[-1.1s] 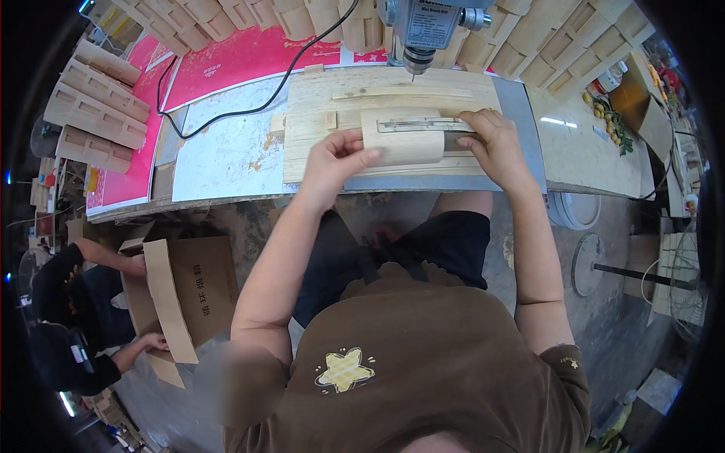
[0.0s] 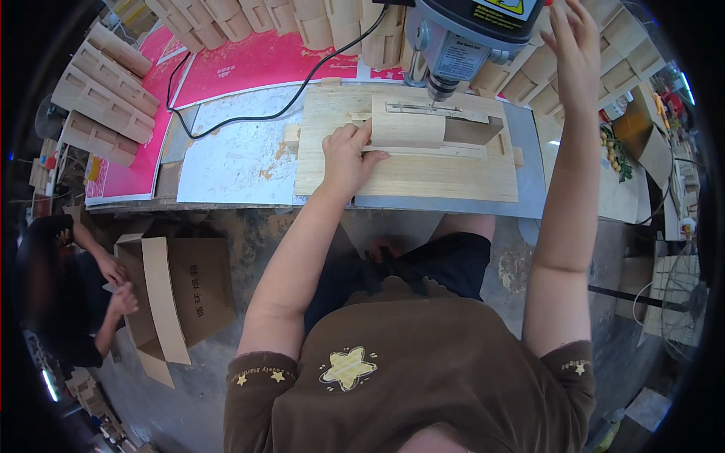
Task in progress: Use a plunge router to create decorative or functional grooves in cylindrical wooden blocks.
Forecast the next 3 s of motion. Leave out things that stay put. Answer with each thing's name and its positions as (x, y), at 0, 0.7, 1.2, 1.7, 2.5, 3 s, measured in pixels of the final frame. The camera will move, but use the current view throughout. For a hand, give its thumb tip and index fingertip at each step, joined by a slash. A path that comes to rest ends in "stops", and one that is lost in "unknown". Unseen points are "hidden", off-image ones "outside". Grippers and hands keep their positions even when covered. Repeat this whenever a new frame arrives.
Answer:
cylindrical wooden block with slot: (428, 123) (427, 125) (430, 124) (447, 126) stops
drill press feed lever with red knob: (535, 18) (513, 89) (535, 58) (528, 70) (541, 41) (527, 12)
left hand: (385, 158)/(378, 121) (381, 158)/(375, 125) (388, 156)/(384, 124) (399, 157)/(397, 123) (403, 156)/(401, 122) (409, 152)/(401, 128)
right hand: (563, 12)/(557, 6) (511, 114)/(508, 106) (554, 41)/(546, 46) (547, 61)/(537, 65) (549, 17)/(541, 16) (484, 136)/(487, 117)

